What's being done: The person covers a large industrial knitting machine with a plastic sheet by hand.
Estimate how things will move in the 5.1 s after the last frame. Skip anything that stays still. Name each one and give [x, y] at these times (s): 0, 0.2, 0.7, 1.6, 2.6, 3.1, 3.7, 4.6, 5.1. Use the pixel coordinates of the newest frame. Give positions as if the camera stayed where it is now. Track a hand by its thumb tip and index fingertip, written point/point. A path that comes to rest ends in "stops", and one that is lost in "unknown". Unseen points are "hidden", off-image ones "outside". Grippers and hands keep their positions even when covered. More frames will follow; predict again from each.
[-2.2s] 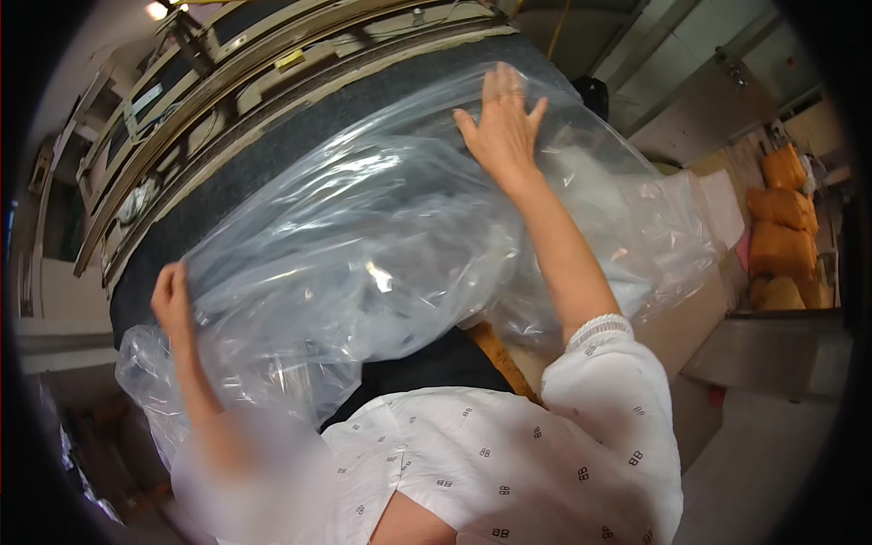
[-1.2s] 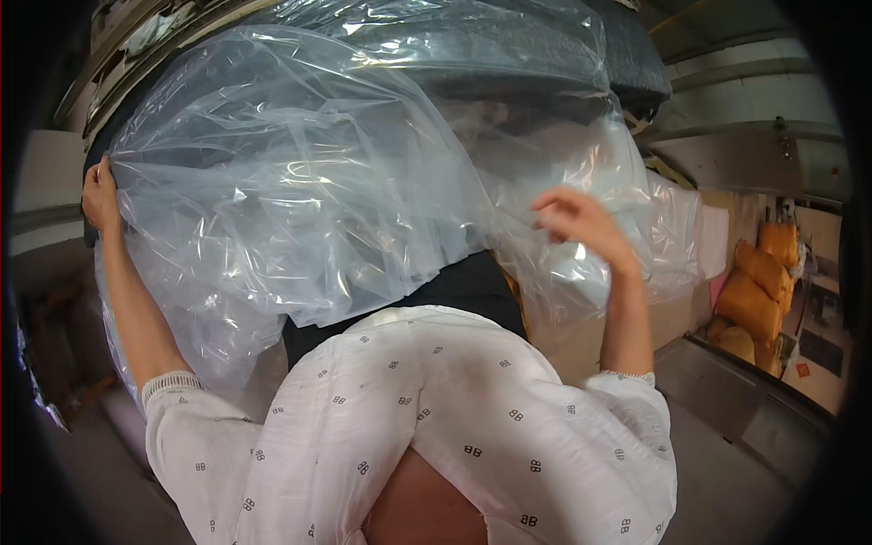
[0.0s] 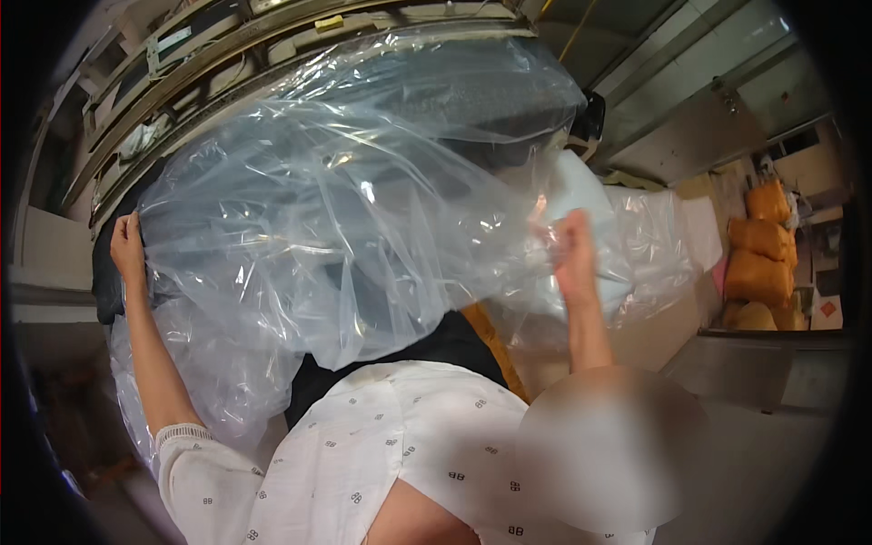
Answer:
large clear plastic cover: [347, 204] [344, 215] [372, 221] [327, 254] [323, 248] [306, 256] [315, 301] [294, 202] [280, 205]
left hand: [130, 213]/[131, 219] [129, 216]/[131, 221] [139, 216]/[145, 220] [130, 407]/[134, 409] [133, 407]/[135, 406] [139, 408]/[141, 406] [193, 486]/[195, 482] [102, 215]/[105, 212] [107, 203]/[105, 215]
right hand: [581, 215]/[572, 229] [595, 238]/[590, 240] [732, 190]/[733, 184] [430, 70]/[434, 54] [470, 61]/[481, 65] [398, 39]/[401, 37] [341, 81]/[359, 76] [475, 18]/[479, 21] [484, 18]/[502, 24]

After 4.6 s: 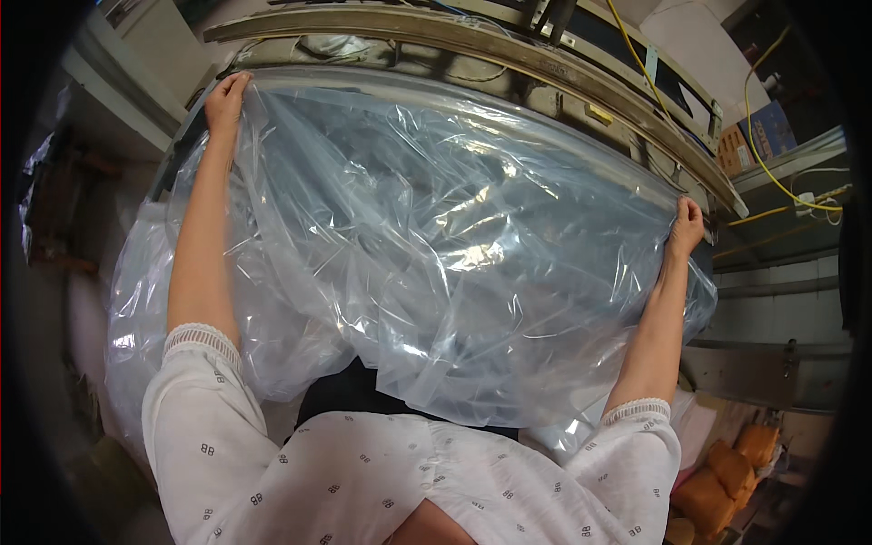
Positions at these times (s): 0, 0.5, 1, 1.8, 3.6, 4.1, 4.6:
large clear plastic cover: [456, 245] [447, 242] [443, 242] [385, 250] [234, 438] [204, 466] [406, 373]
left hand: [242, 75]/[246, 74] [255, 68]/[243, 77] [232, 70]/[237, 70] [246, 275]/[238, 272] unknown
right hand: [683, 197]/[682, 199] [686, 199]/[692, 213] [707, 201]/[695, 205] [515, 393]/[535, 333] [558, 186]/[542, 172] [604, 238]/[595, 221] [664, 344]/[669, 334]

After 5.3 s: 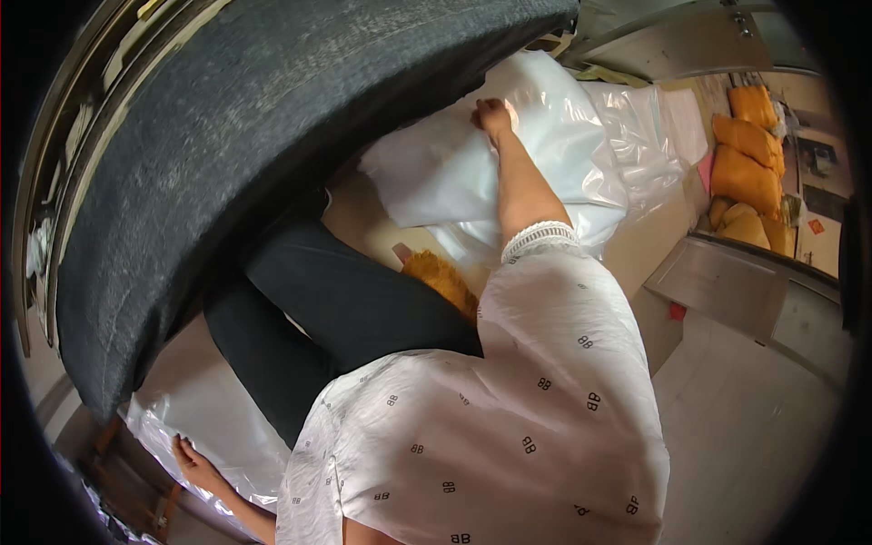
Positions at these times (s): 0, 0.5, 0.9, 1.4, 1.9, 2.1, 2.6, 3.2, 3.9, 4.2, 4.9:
large clear plastic sheet: [490, 157] [508, 161] [540, 182] [403, 79] [272, 188] [268, 215] [259, 188] [262, 166] [286, 107] [274, 106] [233, 132]
clear plastic sheet: [196, 496] [196, 496] [196, 496] [196, 496] [196, 496] [196, 496] [196, 496] [196, 496] [196, 496] [205, 476] [210, 519]
left hand: [182, 443]/[175, 437] [120, 366]/[111, 350] [258, 260]/[267, 227] [209, 261]/[194, 195] unknown
right hand: [482, 101]/[479, 102] [578, 181]/[574, 179] [581, 135]/[570, 140] unknown

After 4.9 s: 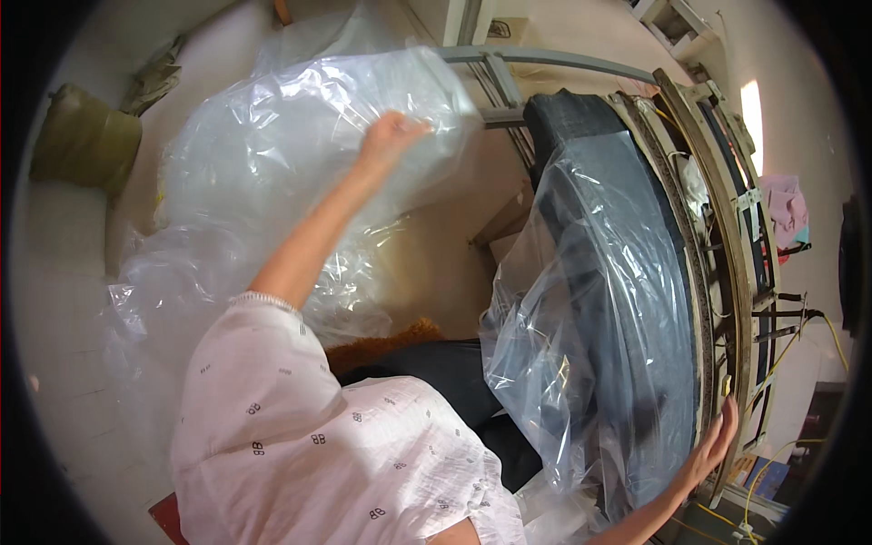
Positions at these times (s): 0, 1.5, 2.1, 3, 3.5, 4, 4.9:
large clear plastic sheet: [599, 320] [599, 320] [599, 320] [589, 291] [684, 407] stops
clear plastic sheet: [327, 150] [625, 487] outside [580, 461] [593, 479] [601, 421] [602, 355]
left hand: [421, 125]/[408, 134] outside [638, 502]/[650, 495] [603, 156]/[603, 119] [578, 479]/[567, 435] [676, 285]/[679, 254] [652, 188]/[641, 188]

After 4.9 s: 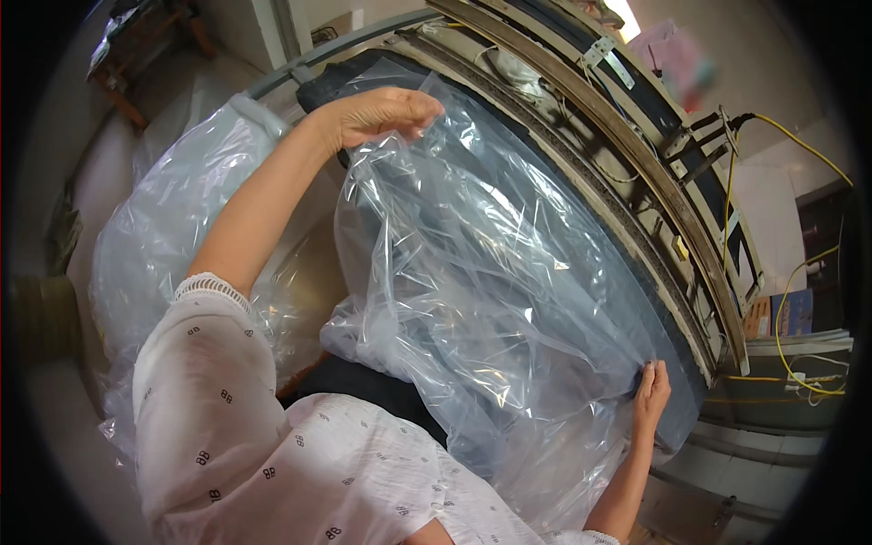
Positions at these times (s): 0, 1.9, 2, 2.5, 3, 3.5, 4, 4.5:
large clear plastic sheet: [559, 232] [566, 315] [565, 318] [575, 299] [590, 373] [566, 380] [551, 312] [523, 283]
clear plastic sheet: [477, 293] [483, 367] [482, 369] [490, 363] [535, 366] [520, 358] [543, 325] [517, 292]
left hand: [437, 96]/[431, 104] [359, 40]/[352, 36] [353, 37]/[345, 33] [343, 33]/[337, 30] [332, 30]/[325, 30] [246, 45]/[251, 42] [381, 43]/[380, 38] [444, 51]/[438, 50]
right hand: [652, 366]/[650, 378] [584, 473]/[581, 471] [585, 473]/[582, 472] [603, 466]/[607, 457] [708, 426]/[708, 422] [676, 376]/[676, 378] [742, 389]/[744, 386] [712, 375]/[713, 374]

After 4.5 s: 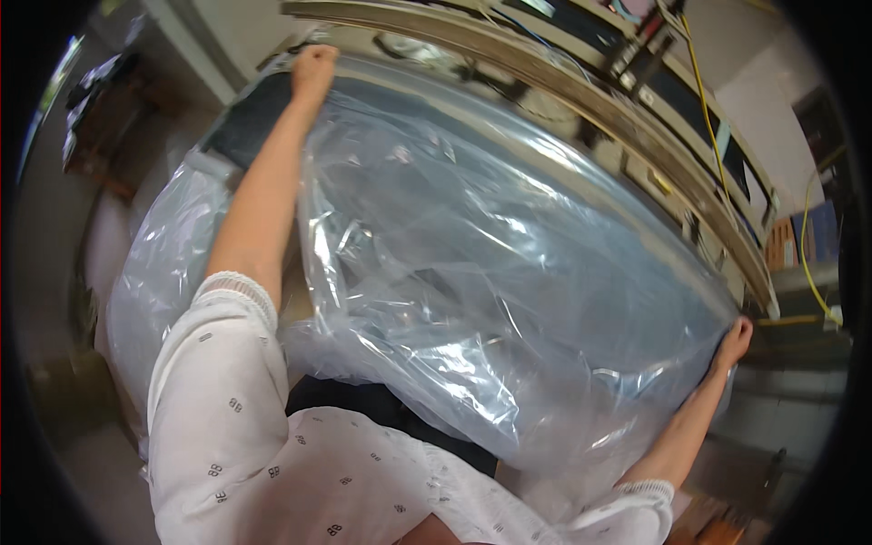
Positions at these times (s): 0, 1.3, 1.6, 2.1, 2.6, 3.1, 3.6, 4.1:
large clear plastic sheet: [490, 259] [549, 315] [580, 398] [428, 411] [396, 421] [569, 429] [506, 340] [446, 311]
clear plastic sheet: [470, 272] [528, 322] [555, 395] [376, 366] [369, 414] [518, 437] [465, 368] [400, 337]
left hand: [330, 50]/[327, 51] [228, 43]/[228, 39] [684, 314]/[713, 272] [269, 225]/[271, 226] [123, 101]/[126, 93] [284, 88]/[279, 89] [264, 97]/[264, 97] [310, 82]/[302, 81]
right hand: [738, 317]/[738, 316] [723, 347]/[715, 359] [721, 435]/[711, 447] [619, 423]/[619, 416] [568, 503]/[578, 499] unknown

